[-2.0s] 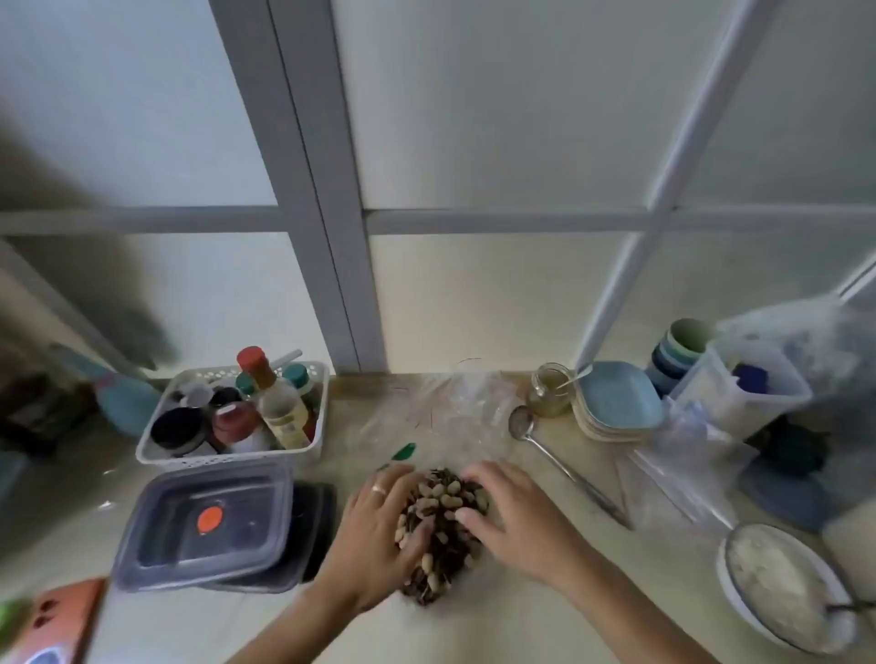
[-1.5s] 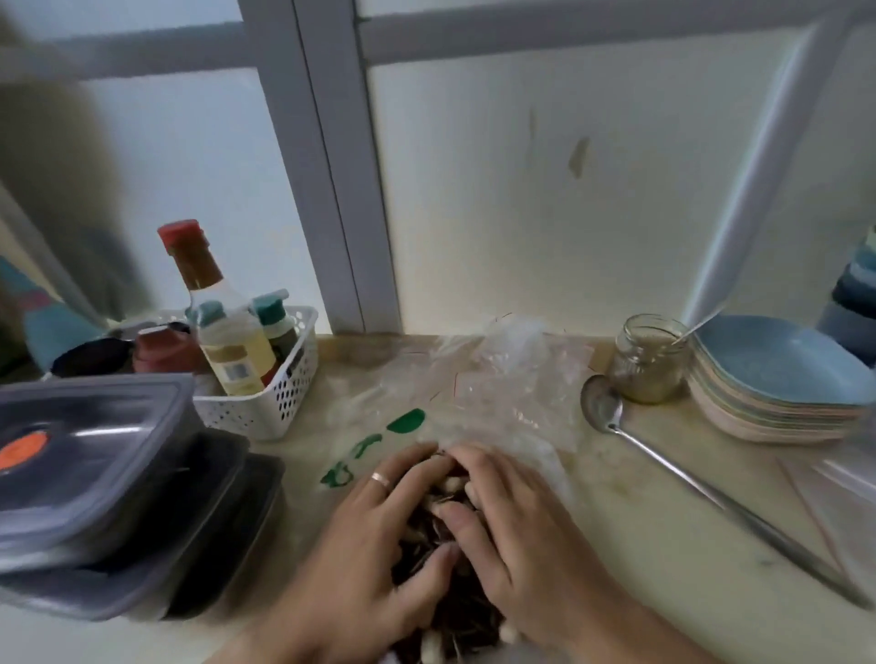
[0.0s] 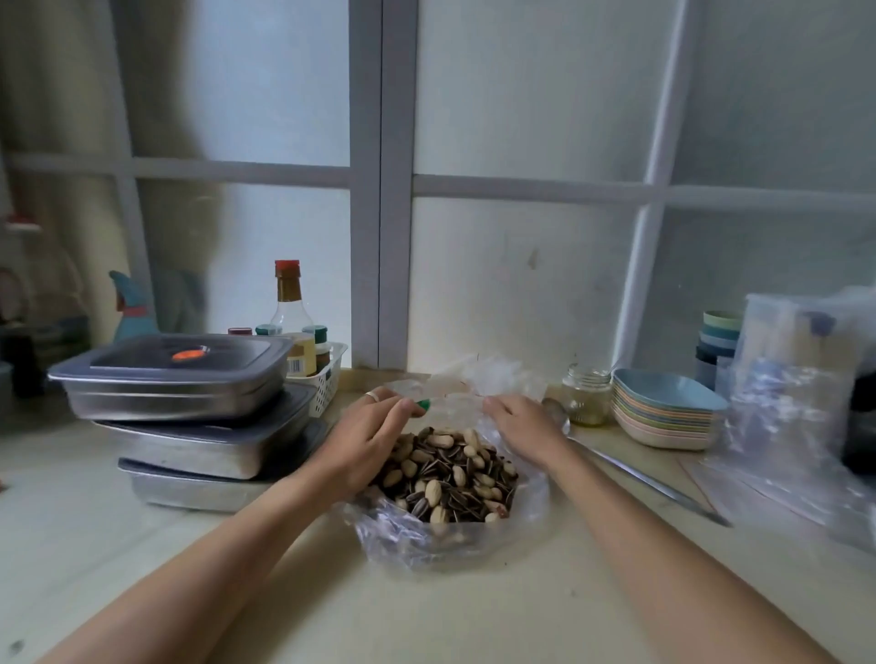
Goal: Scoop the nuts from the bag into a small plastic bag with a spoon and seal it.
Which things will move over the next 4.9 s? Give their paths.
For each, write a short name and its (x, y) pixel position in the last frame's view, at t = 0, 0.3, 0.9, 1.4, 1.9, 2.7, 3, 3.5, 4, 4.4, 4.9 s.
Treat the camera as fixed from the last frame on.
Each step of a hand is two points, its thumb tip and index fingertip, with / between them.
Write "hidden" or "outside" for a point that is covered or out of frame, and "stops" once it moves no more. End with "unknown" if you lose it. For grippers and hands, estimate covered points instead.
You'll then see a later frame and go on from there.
long-handled steel spoon: (624, 467) (624, 467) (624, 467) (624, 467) (624, 467) (624, 467) (624, 467) (624, 467) (603, 460) (574, 434) (589, 326)
small clear zip bag: (449, 392) (465, 388) (422, 380) (411, 389) (395, 395) (407, 407) (408, 411) (404, 402) (399, 411) stops
left hand: (408, 399)/(426, 414) (411, 405)/(424, 399) (421, 391)/(398, 364) (416, 404)/(396, 378) (404, 411)/(402, 369) (434, 418)/(417, 390) (431, 419)/(411, 405) (417, 405)/(404, 401) (421, 424)/(402, 398) stops
right hand: (487, 395)/(488, 423) (514, 370)/(507, 380) (461, 367)/(457, 372) (443, 378)/(437, 381) (411, 397)/(417, 391) (427, 383)/(405, 401) (432, 385)/(421, 423) (470, 374)/(459, 388) (586, 443)/(601, 443) (549, 428)/(540, 433) (584, 325)/(580, 355)

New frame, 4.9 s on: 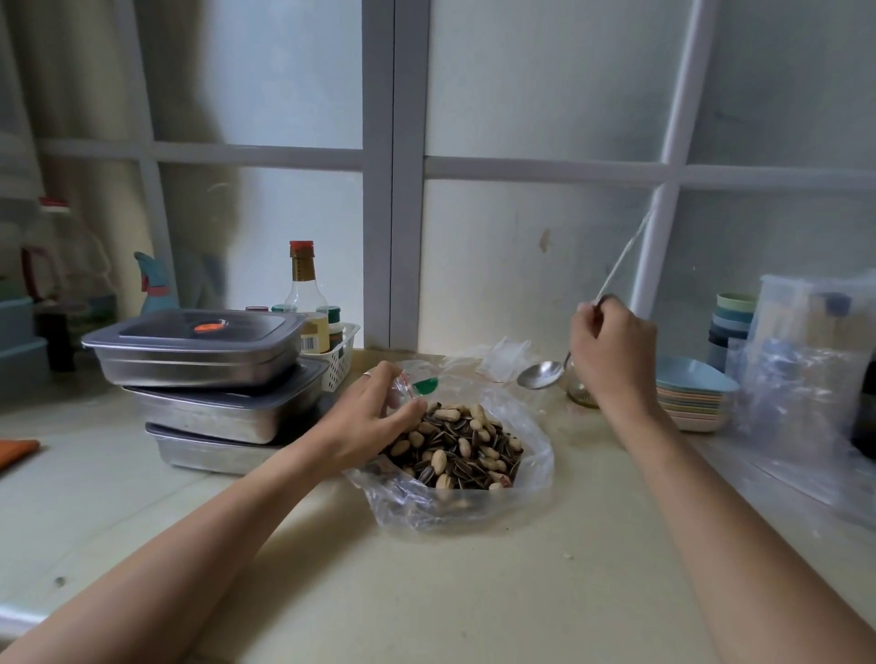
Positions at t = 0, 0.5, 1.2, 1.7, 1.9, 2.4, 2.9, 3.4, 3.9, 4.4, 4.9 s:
long-handled steel spoon: (597, 304) (514, 328) (534, 356) (536, 350) (534, 344) (493, 316) (466, 305) (474, 306) (463, 309) (492, 307) (446, 301)
small clear zip bag: (404, 392) (407, 402) (406, 398) (411, 400) (418, 403) (421, 402) (414, 392) (416, 392) (419, 395) (420, 396) (410, 382)
left hand: (426, 400)/(409, 380) (435, 411)/(417, 386) (434, 403)/(418, 378) (433, 413)/(420, 388) (442, 421)/(419, 398) (450, 415)/(425, 389) (447, 396)/(421, 383) (447, 393)/(421, 385) (446, 397)/(422, 390) (449, 401)/(422, 371) (440, 378)/(407, 348)
right hand: (592, 304)/(588, 334) (509, 325)/(518, 354) (529, 360)/(516, 378) (536, 351)/(521, 366) (533, 341)/(519, 355) (486, 318)/(484, 340) (461, 309)/(467, 317) (470, 306)/(472, 315) (456, 313)/(465, 332) (497, 302)/(490, 329) (453, 304)/(449, 311)

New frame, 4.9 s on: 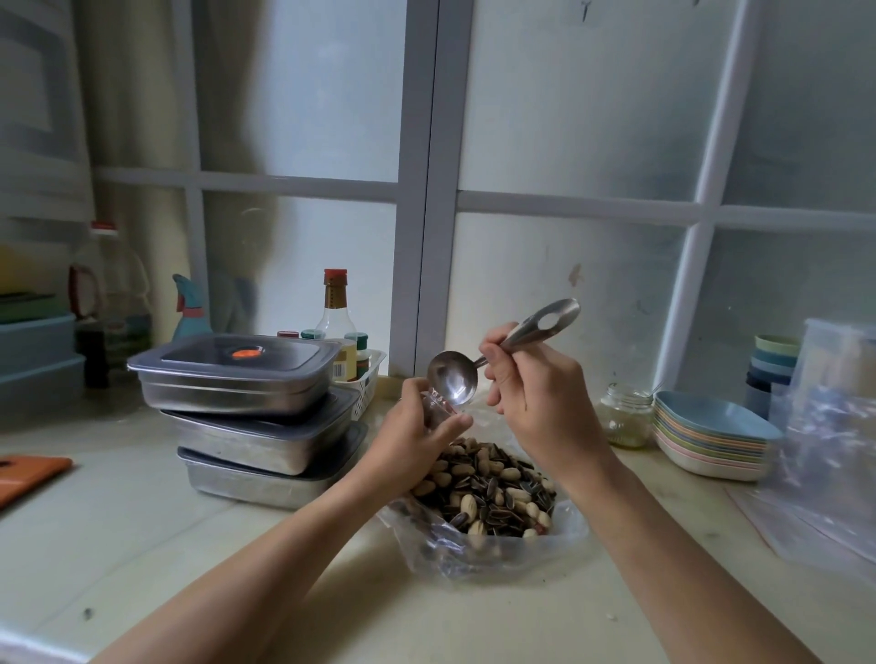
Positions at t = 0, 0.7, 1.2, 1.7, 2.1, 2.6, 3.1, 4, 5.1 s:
long-handled steel spoon: (504, 346) (591, 350) (536, 407) (540, 420) (531, 402) (542, 403) (525, 399) (558, 406) (525, 359)
small clear zip bag: (441, 416) (436, 420) (429, 422) (431, 424) (434, 425) (437, 427) (437, 428) (441, 430) (455, 433)
left hand: (472, 413)/(437, 380) (462, 429)/(437, 425) (450, 418)/(428, 426) (450, 422)/(431, 430) (455, 425)/(438, 431) (457, 428)/(439, 436) (459, 431)/(441, 435) (450, 436)/(446, 414) (474, 442)/(457, 419)
right hand: (494, 342)/(488, 348) (586, 340)/(589, 377) (531, 379)/(532, 407) (533, 406)/(534, 428) (527, 381)/(527, 407) (536, 378)/(539, 402) (506, 396)/(513, 419) (563, 388)/(546, 414) (509, 358)/(511, 379)

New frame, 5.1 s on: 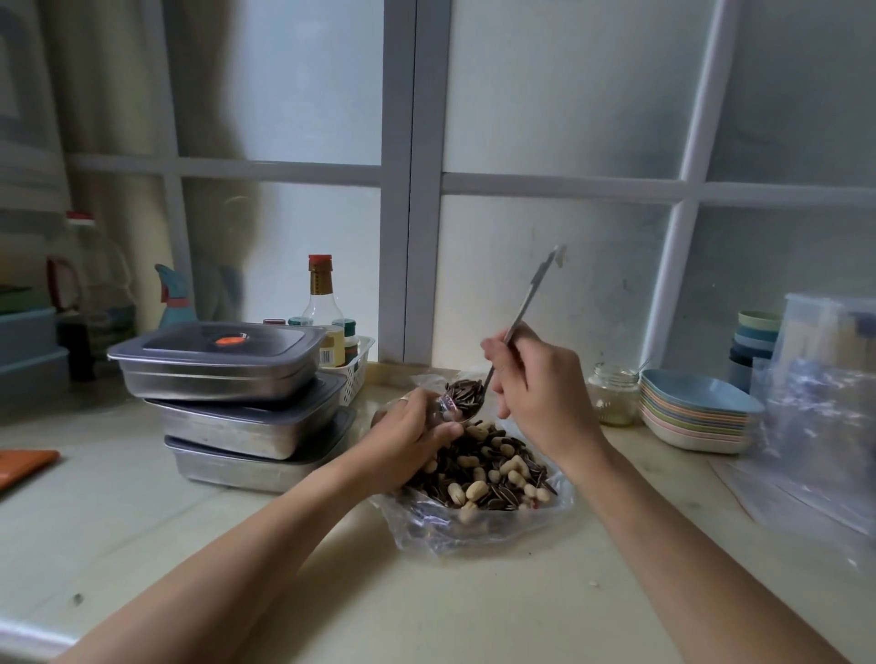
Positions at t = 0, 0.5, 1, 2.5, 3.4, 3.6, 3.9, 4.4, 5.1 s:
long-handled steel spoon: (508, 338) (511, 336) (530, 336) (476, 282) (548, 321) (541, 365) (556, 363) (534, 358) (554, 394)
small clear zip bag: (442, 415) (436, 407) (449, 419) (441, 397) (443, 400) (441, 400) (436, 400) (436, 403) (442, 408)
left hand: (461, 422)/(445, 401) (453, 408)/(436, 393) (467, 432)/(453, 400) (462, 390)/(435, 365) (468, 399)/(446, 371) (469, 399)/(459, 380) (461, 397)/(454, 383) (458, 400)/(435, 380) (462, 411)/(439, 385)
right hand: (492, 337)/(494, 359) (495, 332)/(496, 347) (521, 320)/(521, 355) (467, 275)/(473, 292) (540, 312)/(533, 342) (535, 341)/(530, 378) (550, 341)/(543, 376) (524, 346)/(538, 378) (555, 369)/(543, 401)

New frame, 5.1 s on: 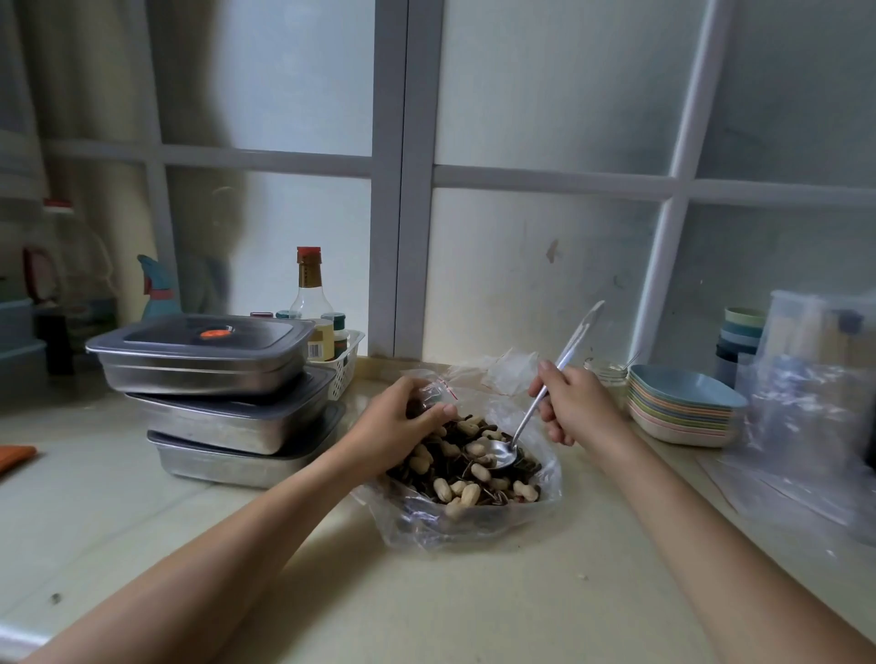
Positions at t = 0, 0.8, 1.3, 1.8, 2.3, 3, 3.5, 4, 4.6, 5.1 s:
long-handled steel spoon: (545, 389) (538, 321) (489, 303) (528, 307) (539, 396) (530, 436) (505, 450) stops
small clear zip bag: (433, 403) (438, 400) (432, 387) (426, 389) (432, 414) (427, 402) (420, 396) (429, 396) (450, 417) (446, 414)
left hand: (453, 405)/(430, 380) (460, 407)/(446, 375) (451, 391)/(428, 361) (446, 382)/(424, 355) (447, 428)/(446, 374) (446, 403)/(447, 379) (436, 387)/(434, 365) (440, 402)/(425, 346) (452, 414)/(443, 379) (436, 390)/(437, 393)
right hand: (546, 364)/(534, 395) (534, 305)/(521, 334) (491, 299)/(486, 311) (531, 297)/(514, 315) (542, 373)/(532, 400) (501, 408)/(525, 431) (469, 392)/(464, 382) (428, 385)/(436, 383) (477, 391)/(467, 381) (460, 396)/(459, 392)

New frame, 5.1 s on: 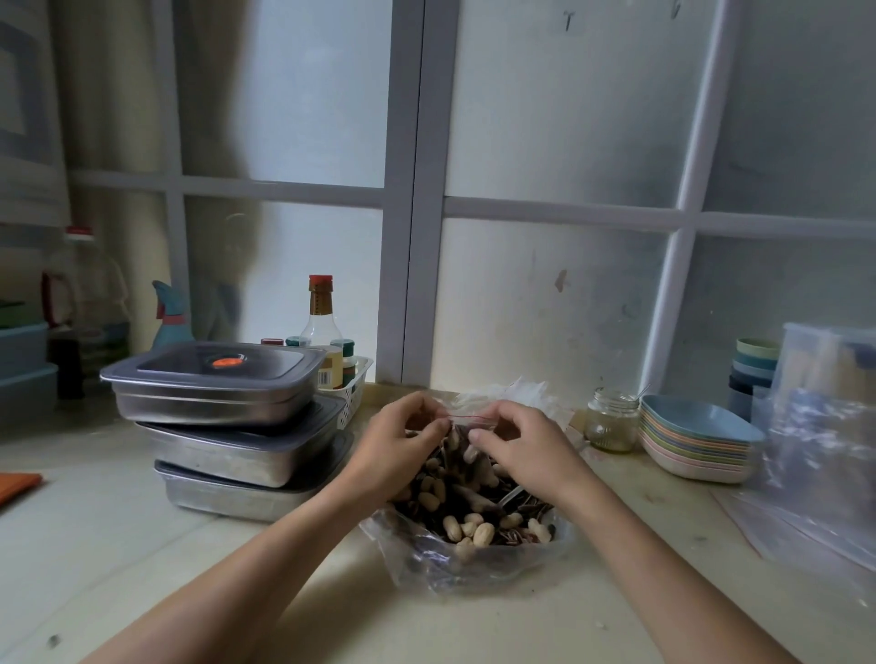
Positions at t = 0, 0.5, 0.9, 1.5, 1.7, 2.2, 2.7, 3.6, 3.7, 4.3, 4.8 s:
left hand: (447, 421)/(448, 425) (450, 428)/(446, 427) (461, 427)/(467, 416) (454, 407)/(464, 414) (450, 401)/(464, 416) (456, 408)/(463, 418) (458, 413)/(459, 413) (453, 408)/(454, 413) (451, 407)/(452, 414) (454, 404)/(460, 411) (449, 398)/(458, 409)
right hand: (471, 428)/(470, 424) (477, 417)/(481, 420) (477, 414)/(476, 416) (474, 408)/(468, 415) (474, 404)/(470, 413) (465, 407)/(462, 416) (464, 404)/(463, 413) (473, 401)/(469, 409) (470, 407)/(465, 417) (474, 407)/(475, 418) (468, 403)/(466, 416)

